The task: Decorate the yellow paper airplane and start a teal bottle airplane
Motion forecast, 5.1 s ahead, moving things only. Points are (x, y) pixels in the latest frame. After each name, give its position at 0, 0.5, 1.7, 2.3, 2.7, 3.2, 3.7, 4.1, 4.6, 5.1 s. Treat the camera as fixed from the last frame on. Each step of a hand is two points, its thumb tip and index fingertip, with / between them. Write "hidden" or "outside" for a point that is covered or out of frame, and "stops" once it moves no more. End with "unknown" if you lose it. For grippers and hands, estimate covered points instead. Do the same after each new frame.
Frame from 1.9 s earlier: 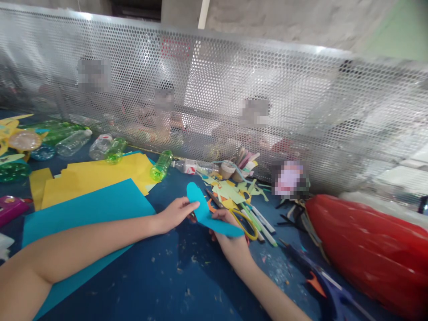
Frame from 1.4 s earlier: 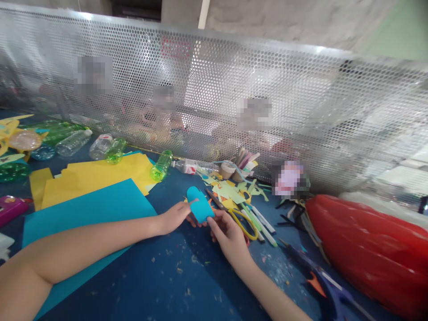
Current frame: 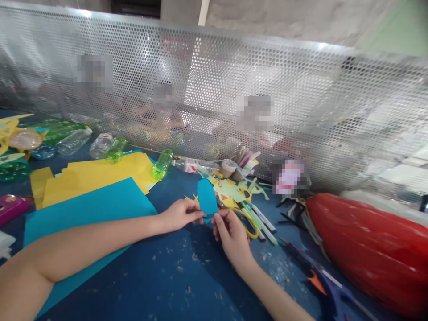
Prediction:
teal oval paper cutout: (207, 198) (206, 204) (211, 207) (204, 206) (208, 228) (197, 219) (190, 202) (190, 187) (192, 196) (193, 204)
scissors with red and yellow handles: (241, 219) (241, 219) (241, 219) (241, 219) (241, 219) (228, 213) (230, 218) (235, 214) (231, 229) (229, 233)
left hand: (207, 213)/(201, 221) (206, 209)/(205, 213) (204, 208)/(202, 211) (208, 213)/(208, 212) (203, 202)/(204, 196) (202, 213)/(208, 202) (192, 198)/(197, 183) (191, 188)/(195, 168) (193, 196)/(205, 176) (193, 204)/(209, 186)
right hand: (215, 214)/(216, 221) (216, 212)/(218, 218) (214, 214)/(212, 215) (214, 214)/(215, 207) (213, 214)/(211, 214) (221, 211)/(225, 214) (226, 217)/(237, 222) (223, 211)/(225, 220) (222, 229)/(229, 247) (219, 231)/(227, 250)

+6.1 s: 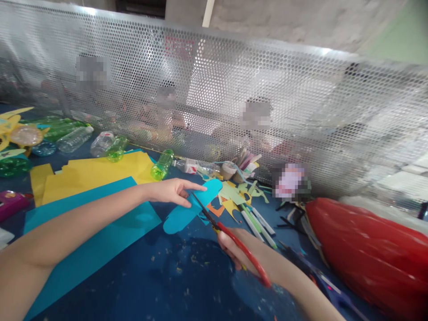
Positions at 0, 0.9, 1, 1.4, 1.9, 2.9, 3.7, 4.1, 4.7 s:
teal oval paper cutout: (193, 207) (191, 207) (191, 207) (190, 207) (186, 197) (201, 226) hidden hidden (233, 193)
scissors with red and yellow handles: (229, 236) (227, 235) (227, 235) (226, 235) (240, 236) (246, 226) stops
large teal paper sheet: (90, 239) (90, 239) (90, 239) (90, 239) (90, 239) (90, 239) (90, 239) (78, 244) (104, 221)
left hand: (193, 208)/(209, 190) (190, 208)/(208, 190) (190, 208)/(208, 190) (190, 209)/(208, 190) (187, 200)/(199, 181) (201, 220)/(210, 201) (185, 222)/(177, 212) (158, 225)/(165, 210) (167, 260)/(181, 235)
right hand: (217, 234)/(229, 256) (214, 233)/(227, 251) (214, 232)/(227, 251) (212, 233)/(232, 251) (222, 233)/(239, 242) (209, 222)/(205, 218) unknown

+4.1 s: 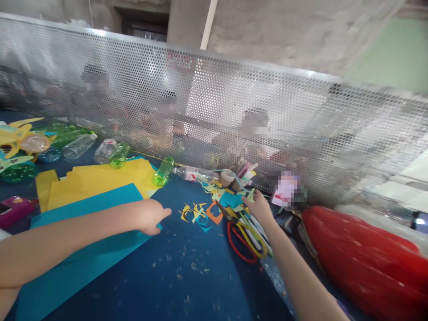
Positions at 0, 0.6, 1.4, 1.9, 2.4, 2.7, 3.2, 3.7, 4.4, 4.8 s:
large teal paper sheet: (90, 246) (113, 225) (186, 221) (184, 217) (183, 213) (183, 211) (182, 210) stops
left hand: (159, 231)/(166, 217) (167, 267)/(182, 241) (174, 258)/(181, 236) (166, 257)/(168, 234) (162, 227)/(161, 231) (155, 227)/(158, 224) (152, 221)/(147, 219) (152, 221)/(155, 212) (150, 222)/(173, 228) (150, 224)/(172, 232)

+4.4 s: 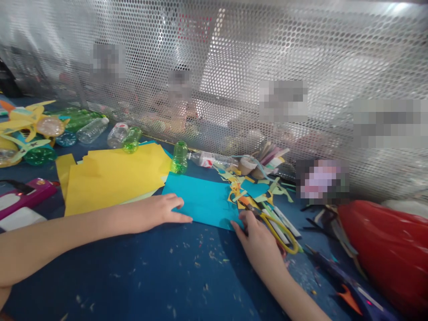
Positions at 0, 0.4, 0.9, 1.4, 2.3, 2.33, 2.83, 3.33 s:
left hand: (165, 209)/(190, 216) (165, 210)/(188, 220) (174, 219)/(187, 223) (185, 235)/(197, 221) (186, 239)/(199, 221) (186, 240)/(199, 222) (185, 238)/(200, 221) (187, 235)/(193, 222)
right hand: (234, 220)/(239, 220) (235, 220)/(239, 228) (235, 220)/(238, 228) (234, 221)/(237, 228) (211, 244)/(202, 223) (211, 244)/(201, 223) (213, 240)/(207, 225) (232, 229)/(236, 242)

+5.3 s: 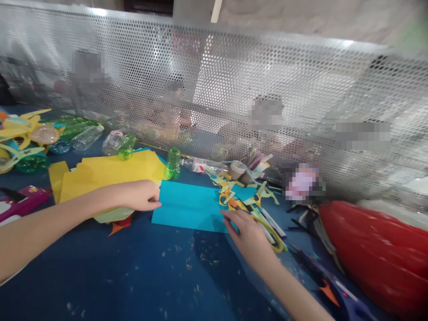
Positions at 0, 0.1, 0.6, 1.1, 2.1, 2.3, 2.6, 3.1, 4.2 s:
large teal paper sheet: (192, 206) (192, 205) (198, 207) (195, 207) (207, 208) (207, 212) (206, 210) (195, 240) (216, 191)
left hand: (166, 203)/(151, 207) (169, 204)/(157, 206) (194, 232)/(201, 216) (194, 231)/(198, 217) (207, 172)/(215, 176) (211, 170)/(221, 183) (209, 173)/(214, 181) unknown
right hand: (225, 218)/(217, 211) (226, 213)/(218, 205) (224, 205)/(218, 205) unknown

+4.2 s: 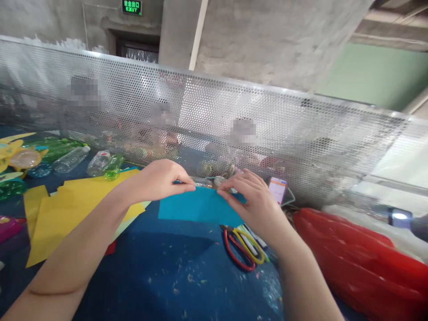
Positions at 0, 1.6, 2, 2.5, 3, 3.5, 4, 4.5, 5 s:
scissors with red and yellow handles: (238, 243) (238, 243) (238, 243) (238, 243) (238, 243) (238, 243) (238, 243) (240, 246) (268, 221)
large teal paper sheet: (197, 207) (213, 207) (207, 230) (217, 202) (199, 197) (211, 187) (208, 181) (190, 161) (188, 158)
left hand: (197, 186)/(196, 191) (177, 151)/(181, 155) (188, 171)/(195, 175) (181, 178)/(190, 156) (178, 153)/(177, 158) (191, 176)/(194, 174) (190, 173)/(191, 174) (174, 161)/(177, 161) (172, 159)/(174, 159)
right hand: (221, 188)/(219, 192) (273, 186)/(268, 209) (230, 217)/(210, 193) (228, 204)/(222, 181) (228, 190)/(227, 187) (232, 182)/(229, 176) (236, 184)/(233, 184) (226, 241)/(228, 230) (254, 221)/(266, 225)

